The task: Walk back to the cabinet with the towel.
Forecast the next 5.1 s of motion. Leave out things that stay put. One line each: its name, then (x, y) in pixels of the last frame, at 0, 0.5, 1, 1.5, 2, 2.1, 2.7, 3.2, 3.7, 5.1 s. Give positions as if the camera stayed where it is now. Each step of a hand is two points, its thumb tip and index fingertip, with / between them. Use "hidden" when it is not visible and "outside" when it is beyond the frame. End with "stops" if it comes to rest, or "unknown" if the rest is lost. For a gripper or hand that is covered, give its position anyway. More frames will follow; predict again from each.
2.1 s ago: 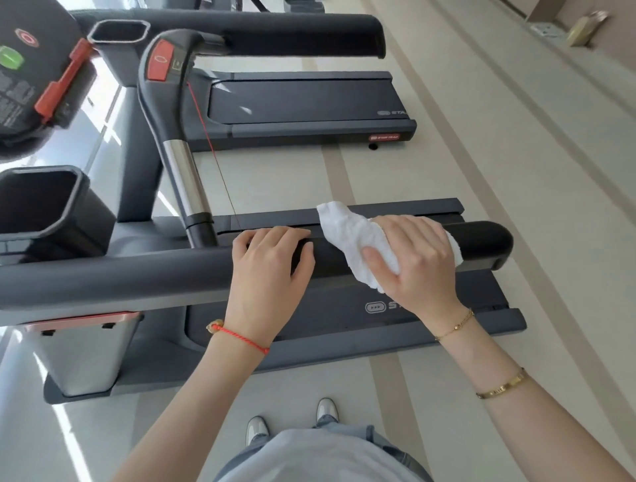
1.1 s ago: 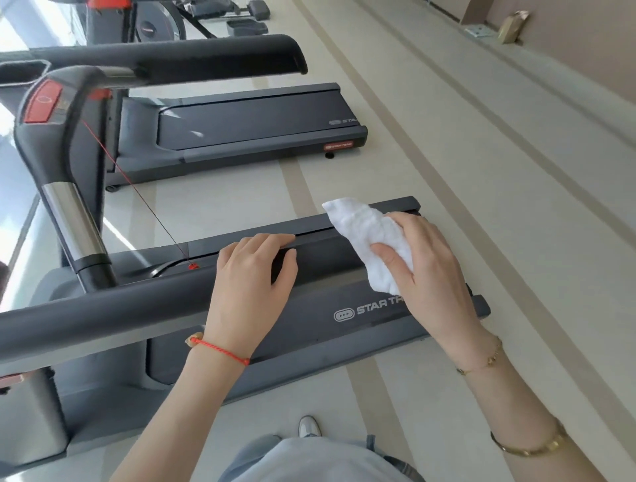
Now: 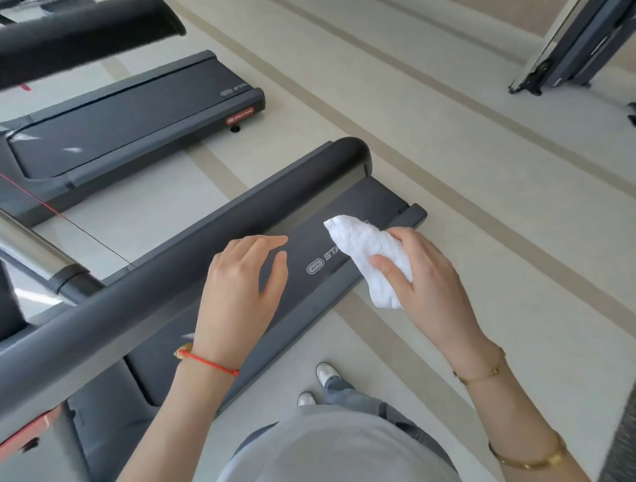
white towel: (372, 257) (430, 268) (557, 221) (623, 167) (628, 95) (631, 82) (619, 32) outside outside outside
left hand: (277, 257)/(283, 243) (332, 256)/(338, 245) (462, 195)/(470, 186) (536, 143)/(540, 136) (561, 76)/(564, 73) (566, 63)/(568, 60) (568, 21)/(570, 20) outside outside outside
right hand: (380, 255)/(383, 241) (440, 267)/(443, 257) (570, 220)/(568, 220) (635, 163)/(634, 166) outside outside (625, 28)/(625, 33) outside outside outside

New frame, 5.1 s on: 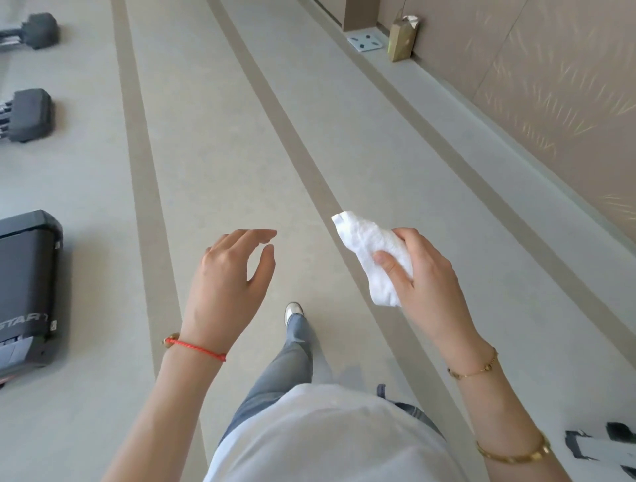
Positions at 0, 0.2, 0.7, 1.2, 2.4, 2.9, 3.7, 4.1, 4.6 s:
white towel: (376, 253) (359, 186) (327, 58) (334, 4) outside outside outside outside outside
left hand: (266, 249)/(273, 237) (269, 177)/(274, 171) (263, 46)/(267, 44) outside outside outside outside outside outside
right hand: (380, 251)/(388, 245) (361, 180)/(369, 180) (329, 50)/(336, 58) outside/(341, 5) outside outside outside outside outside

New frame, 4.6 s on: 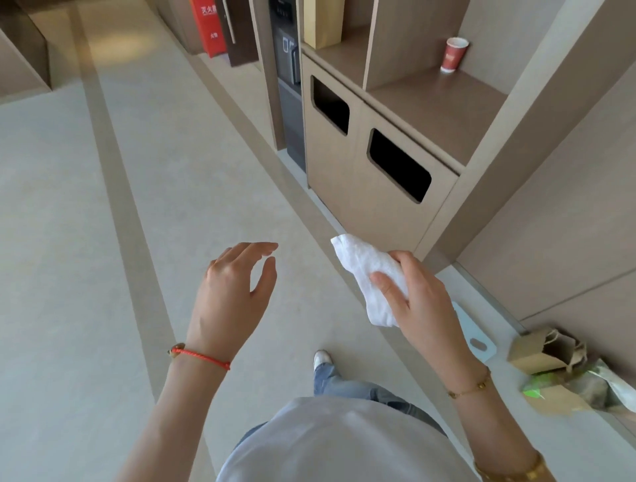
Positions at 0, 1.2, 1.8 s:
white towel: (373, 275) (434, 92) (447, 113)
left hand: (267, 261)/(274, 249) (385, 54)/(392, 53) (410, 62)/(418, 63)
right hand: (376, 274)/(382, 267) (435, 84)/(446, 92) (445, 106)/(459, 108)

